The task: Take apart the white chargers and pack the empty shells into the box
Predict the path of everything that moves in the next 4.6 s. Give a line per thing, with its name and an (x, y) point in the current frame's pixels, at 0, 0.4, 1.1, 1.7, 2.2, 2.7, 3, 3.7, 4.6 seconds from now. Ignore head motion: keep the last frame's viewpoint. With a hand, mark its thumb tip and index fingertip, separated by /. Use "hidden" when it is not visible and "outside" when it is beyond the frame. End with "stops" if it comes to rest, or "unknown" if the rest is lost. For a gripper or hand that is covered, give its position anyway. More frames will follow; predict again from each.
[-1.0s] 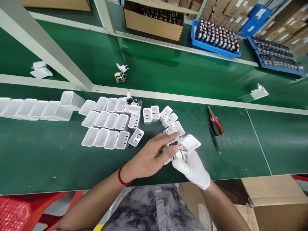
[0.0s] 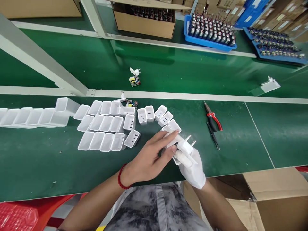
white charger with loose plug cap: (178, 151) (173, 147) (186, 125) (180, 111) (191, 125) (192, 125) (205, 123) (220, 90) hidden
white charger shell: (167, 130) (167, 130) (167, 130) (167, 130) (169, 132) (163, 135) (164, 136) (167, 136) (162, 138)
left hand: (174, 150)/(182, 130) (168, 136)/(173, 127) (167, 143)/(171, 133) (169, 141)/(168, 126) (170, 147)/(173, 138) (165, 148)/(166, 142) (166, 144)/(169, 139) (166, 141)/(169, 140) (162, 144)/(161, 126)
right hand: (174, 150)/(167, 142) (177, 158)/(168, 137) (194, 116)/(185, 112) (189, 106)/(185, 102) (192, 129)/(193, 124) (194, 130)/(194, 124) (215, 118)/(213, 111) (223, 88)/(226, 85) unknown

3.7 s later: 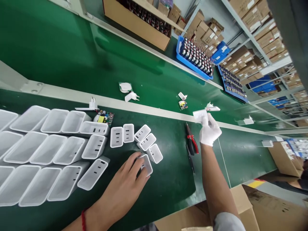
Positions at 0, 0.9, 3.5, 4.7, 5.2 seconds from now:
white charger with loose plug cap: (201, 116) hidden (252, 135) stops
white charger shell: (145, 165) (139, 175) (148, 181) (151, 177) (138, 171)
circuit board with plug cap: (183, 104) (183, 104) (157, 189) (153, 178) (141, 172)
circuit board with plug cap: (126, 88) (126, 88) (126, 88) (126, 88) (203, 111)
left hand: (144, 173)/(147, 170) (139, 182)/(141, 158) (152, 195)/(157, 163) (156, 197)/(156, 158) (148, 191)/(145, 154)

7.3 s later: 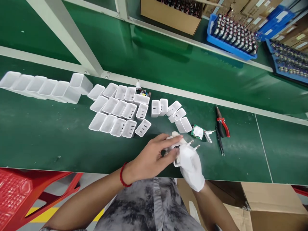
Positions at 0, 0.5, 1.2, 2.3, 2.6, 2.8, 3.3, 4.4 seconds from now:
white charger shell: (177, 153) (187, 133) (199, 106) (218, 83) stops
white charger shell: (184, 125) (184, 125) (184, 125) (176, 138) (175, 139) (176, 141) (176, 139) (181, 141)
circuit board with plug cap: (179, 155) (203, 128) (212, 96) (221, 77) stops
circuit board with plug cap: (197, 132) (197, 132) (197, 132) (201, 132) (190, 139) (194, 137) (188, 141) (185, 141)
left hand: (177, 151)/(184, 136) (188, 134)/(187, 121) (179, 139)/(184, 125) (176, 148)/(175, 128) (179, 152)/(177, 127) (175, 151)/(173, 137) (176, 147)/(177, 132) (176, 148)/(185, 132)
right hand: (174, 153)/(168, 139) (195, 136)/(195, 122) (213, 105)/(206, 97) (200, 139)/(205, 126) (193, 148)/(195, 128) (194, 147)/(200, 128) (191, 149)/(190, 133) (192, 146)/(185, 138)

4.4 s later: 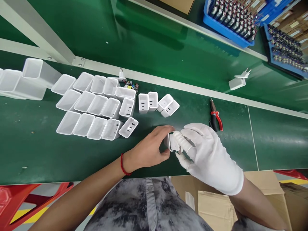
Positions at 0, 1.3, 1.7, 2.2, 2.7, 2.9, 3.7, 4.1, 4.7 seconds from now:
white charger shell: (172, 141) (179, 148) stops
circuit board with plug cap: (175, 142) (192, 149) (195, 148) (196, 149) (193, 148) (193, 148) stops
left hand: (167, 148)/(176, 131) (172, 153)/(185, 137) (173, 152)/(186, 137) (174, 152)/(186, 136) (173, 153)/(186, 136) (174, 153)/(186, 137) (173, 154)/(186, 138) stops
right hand: (183, 147)/(176, 138) (192, 157)/(187, 142) (196, 156)/(192, 148) (196, 156)/(191, 146) (193, 155)/(189, 145) (194, 155)/(189, 146) (194, 157)/(189, 145) (194, 157)/(190, 153) (195, 158)/(193, 157)

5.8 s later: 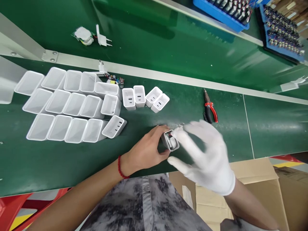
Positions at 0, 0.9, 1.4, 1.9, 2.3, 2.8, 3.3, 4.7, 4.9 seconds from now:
white charger shell: (170, 140) (150, 148) (147, 147) (139, 137) (141, 131) (159, 126) (176, 127) (198, 23) (198, 23)
white charger shell: (161, 102) (161, 102) (161, 102) (161, 102) (161, 102) (161, 102) (161, 102) (163, 103) (160, 109)
circuit board with plug cap: (172, 141) (153, 148) (149, 143) (136, 133) (137, 128) (159, 123) (185, 113) outside outside
circuit board with plug cap: (84, 35) (84, 35) (84, 35) (84, 35) (84, 35) (84, 35) (84, 35) hidden (206, 60)
left hand: (167, 147)/(172, 131) (163, 145)/(169, 134) (155, 154)/(159, 136) (143, 156)/(149, 139) (142, 153)/(149, 139) (144, 150)/(150, 139) (150, 152)/(153, 137) (153, 112)/(158, 108) (155, 117)/(158, 117)
right hand: (177, 151)/(176, 137) (167, 143)/(163, 134) (170, 140)/(165, 132) (171, 136)/(169, 128) (171, 134)/(167, 126) (172, 135)/(173, 125) (188, 130)/(190, 119) (192, 61)/(204, 46) (204, 68)/(207, 59)

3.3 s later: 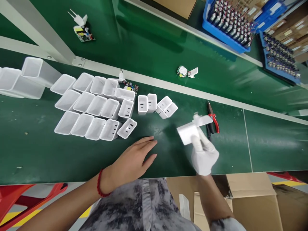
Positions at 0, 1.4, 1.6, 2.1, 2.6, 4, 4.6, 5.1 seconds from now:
white charger shell: (188, 133) (210, 55) stops
white charger shell: (169, 110) (170, 110) (167, 115) (168, 130) (169, 133) (170, 137) (172, 136) (174, 137)
circuit board with plug cap: (198, 123) (217, 38) stops
circuit board with plug cap: (182, 71) hidden (208, 79) (216, 98) (185, 139) (182, 140) (175, 136) (178, 131)
left hand: (156, 155)/(160, 141) (161, 118)/(166, 114) (163, 122)/(165, 123) (163, 137)/(169, 131) (168, 141)/(173, 121) (170, 144)/(178, 126) (175, 146)/(172, 127) (170, 144)/(179, 130)
right hand: (192, 137)/(195, 127) (198, 75)/(209, 63) (208, 82)/(211, 74) (212, 104)/(215, 93) (187, 145)/(187, 132) (184, 142)/(182, 137) (195, 150)/(194, 135) (172, 141)/(177, 129)

